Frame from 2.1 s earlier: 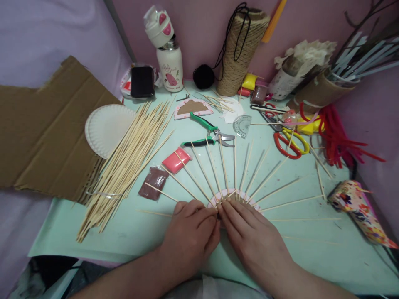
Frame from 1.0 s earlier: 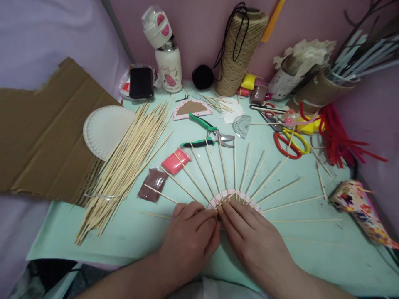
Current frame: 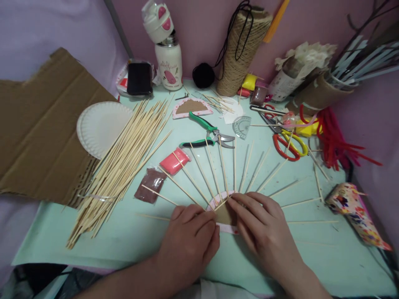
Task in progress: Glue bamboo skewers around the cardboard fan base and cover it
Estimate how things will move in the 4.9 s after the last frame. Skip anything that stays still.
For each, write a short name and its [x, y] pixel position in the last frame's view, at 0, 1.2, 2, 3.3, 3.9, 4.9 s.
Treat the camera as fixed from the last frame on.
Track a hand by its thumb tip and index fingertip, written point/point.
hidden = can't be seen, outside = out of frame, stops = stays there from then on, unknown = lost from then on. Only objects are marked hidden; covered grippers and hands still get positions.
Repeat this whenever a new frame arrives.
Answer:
left hand: [218, 225]/[219, 226] [217, 225]/[220, 226] [216, 226]/[218, 228] [216, 229]/[218, 230] [222, 240]/[218, 227] [214, 231]/[217, 227]
right hand: [239, 214]/[229, 200] [237, 212]/[229, 199] [232, 214]/[227, 199] [236, 210]/[227, 201] [245, 222]/[236, 211] [240, 249]/[238, 244]

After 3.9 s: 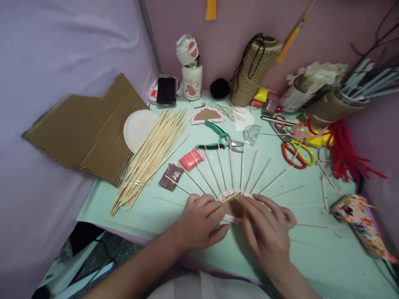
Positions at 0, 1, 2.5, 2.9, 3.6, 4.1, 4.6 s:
left hand: [227, 223]/[224, 214] [220, 218]/[224, 215] [225, 218]/[230, 215] [223, 216]/[227, 214] stops
right hand: [247, 212]/[240, 201] [242, 237]/[240, 231] [241, 210]/[234, 204] [235, 206]/[229, 197] stops

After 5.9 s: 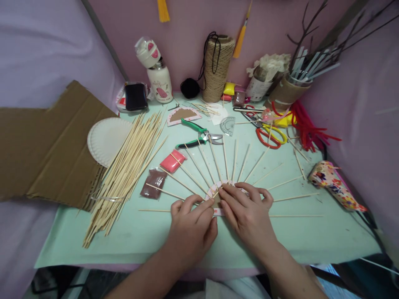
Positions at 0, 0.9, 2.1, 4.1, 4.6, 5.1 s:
left hand: [213, 215]/[216, 214] [213, 215]/[215, 216] [188, 210]/[196, 210] unknown

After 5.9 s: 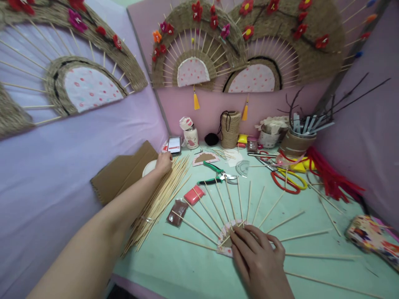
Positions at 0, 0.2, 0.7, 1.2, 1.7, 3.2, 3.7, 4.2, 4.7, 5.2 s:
left hand: [169, 162]/[173, 160] [173, 161]/[175, 159] [173, 161]/[175, 160] [174, 159]/[177, 159] [175, 158]/[177, 158] [176, 138]/[174, 136] [167, 142]/[169, 134] [166, 149]/[170, 140] [170, 157]/[178, 146] [170, 157]/[177, 146]

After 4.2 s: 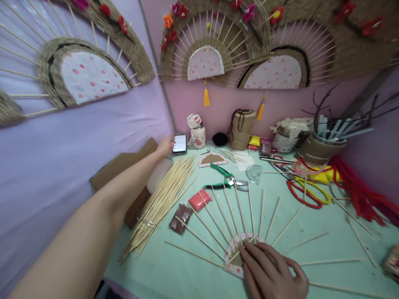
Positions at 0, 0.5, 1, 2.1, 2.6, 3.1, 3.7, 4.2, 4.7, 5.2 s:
left hand: [172, 147]/[176, 137] [175, 155]/[184, 144] [175, 156]/[183, 144] [177, 147]/[180, 137] [182, 143]/[179, 132] unknown

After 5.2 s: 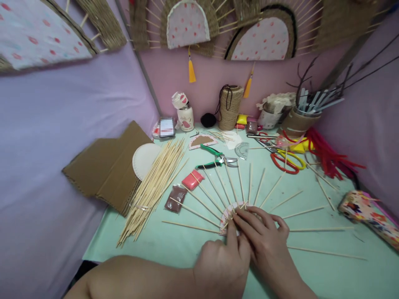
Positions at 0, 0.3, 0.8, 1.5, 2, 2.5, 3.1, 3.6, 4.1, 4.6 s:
left hand: [242, 257]/[238, 236] [241, 253]/[236, 238] [233, 251]/[234, 244] [231, 240]/[234, 239] [230, 235]/[233, 239] [232, 240]/[234, 235] [229, 238]/[235, 242] [230, 239]/[234, 238] stops

